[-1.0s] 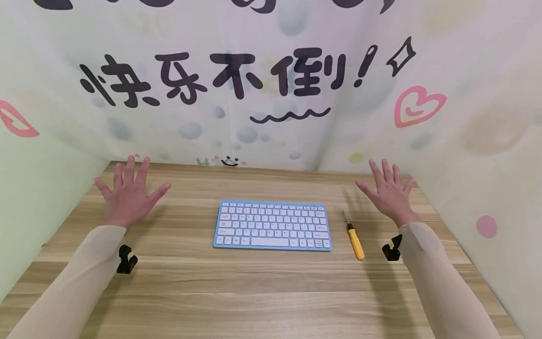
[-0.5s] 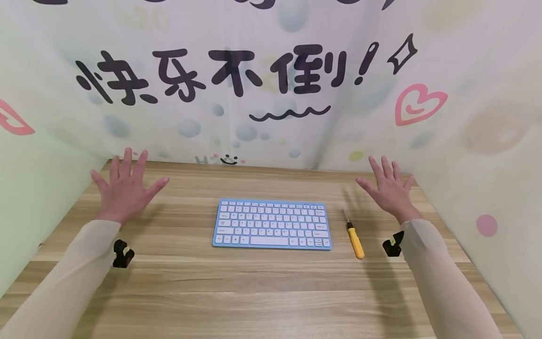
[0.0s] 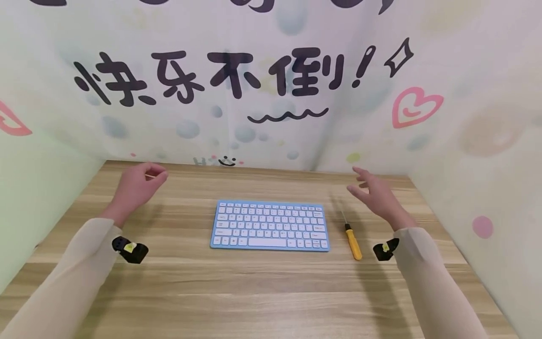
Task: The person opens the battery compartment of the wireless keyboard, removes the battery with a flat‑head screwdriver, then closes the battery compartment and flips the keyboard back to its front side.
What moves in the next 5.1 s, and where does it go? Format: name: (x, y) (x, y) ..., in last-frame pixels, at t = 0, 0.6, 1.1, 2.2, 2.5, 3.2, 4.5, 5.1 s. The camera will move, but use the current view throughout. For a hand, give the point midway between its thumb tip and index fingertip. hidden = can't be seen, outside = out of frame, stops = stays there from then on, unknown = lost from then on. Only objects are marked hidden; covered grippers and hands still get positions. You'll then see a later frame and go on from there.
blue wireless keyboard with white keys: (270, 226) (270, 226) (270, 226) (270, 225) (271, 226) (269, 220) (270, 216) (268, 212)
left hand: (168, 173) (193, 193) (207, 209) (218, 213) (218, 213) (215, 205) (217, 196) (217, 190)
right hand: (349, 178) (335, 204) (325, 218) (318, 219) (318, 219) (318, 215) (318, 210) (315, 209)

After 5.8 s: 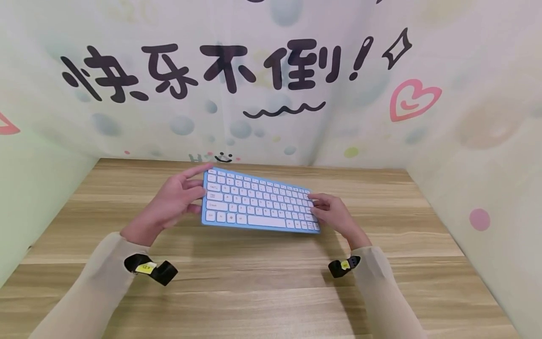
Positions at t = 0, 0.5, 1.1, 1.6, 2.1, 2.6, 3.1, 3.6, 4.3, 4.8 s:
blue wireless keyboard with white keys: (262, 202) (257, 196) (253, 192) (248, 190) (243, 189) (241, 184) (244, 178) (249, 170) (255, 163) (262, 162)
left hand: (210, 176) (209, 167) (207, 160) (209, 156) (209, 154) (213, 147) (212, 140) (218, 134) (232, 124) (243, 116)
right hand: (308, 203) (301, 206) (288, 213) (272, 220) (257, 222) (254, 214) (260, 204) (264, 196) (270, 191) (272, 187)

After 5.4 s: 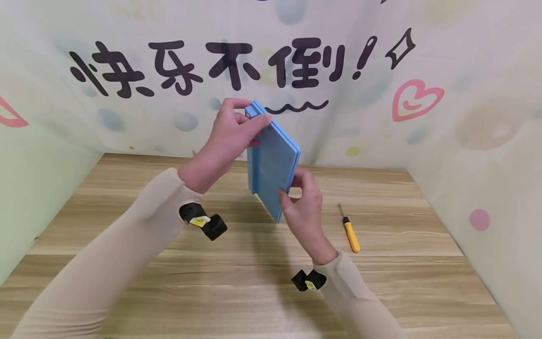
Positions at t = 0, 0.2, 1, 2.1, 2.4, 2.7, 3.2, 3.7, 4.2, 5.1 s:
blue wireless keyboard with white keys: (272, 162) (278, 162) (285, 161) (289, 150) (291, 149) (293, 149) (289, 156) (289, 161) (285, 171) (273, 194)
small blue battery cover: hidden hidden (264, 127) (279, 109) (284, 107) (289, 107) (288, 113) (299, 119) (300, 129) (306, 163)
left hand: (258, 110) (261, 112) (256, 140) (241, 189) (243, 191) (243, 189) (240, 192) (235, 193) (229, 195) (218, 198)
right hand: (282, 180) (289, 180) (296, 178) (301, 170) (301, 169) (302, 168) (308, 163) (322, 158) (332, 160) (323, 185)

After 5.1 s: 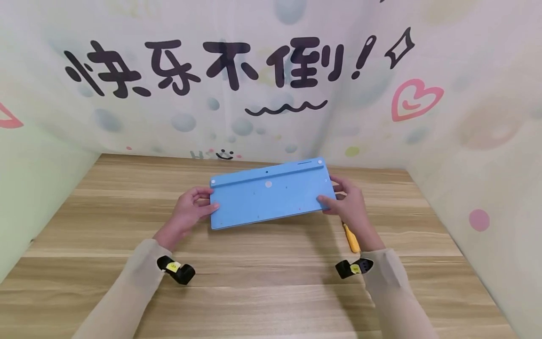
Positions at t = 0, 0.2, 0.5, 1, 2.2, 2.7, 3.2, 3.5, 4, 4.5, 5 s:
blue wireless keyboard with white keys: (272, 195) (272, 199) (270, 203) (269, 213) (274, 222) stops
small blue battery cover: (305, 164) (307, 171) (306, 178) (305, 190) (308, 202) stops
left hand: (216, 199) (216, 199) (215, 200) (215, 206) (221, 216) (221, 216) (222, 216) (223, 210) (241, 191) (270, 187) (289, 195)
right hand: (322, 186) (323, 195) (322, 204) (321, 216) (324, 228) stops

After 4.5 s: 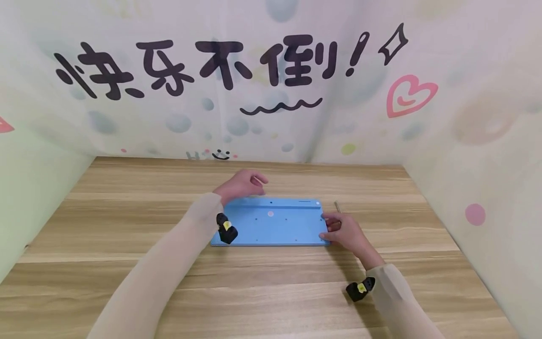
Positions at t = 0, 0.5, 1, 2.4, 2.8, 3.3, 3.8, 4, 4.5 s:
left hand: (266, 187) (286, 194) (300, 204) (304, 203) stops

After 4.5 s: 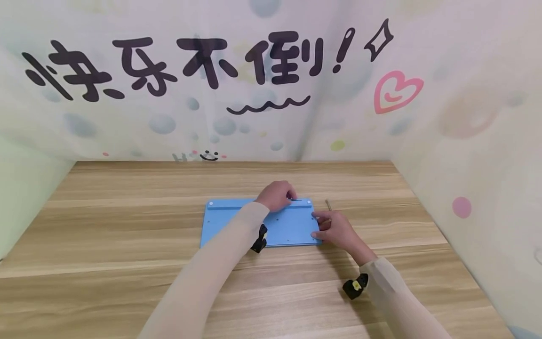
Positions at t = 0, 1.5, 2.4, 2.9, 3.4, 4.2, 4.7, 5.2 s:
small blue battery cover: (296, 201) (290, 194) (279, 192) stops
left hand: (293, 200) (284, 190) (272, 189) (272, 189) (272, 189) (275, 188) (274, 191) (270, 199)

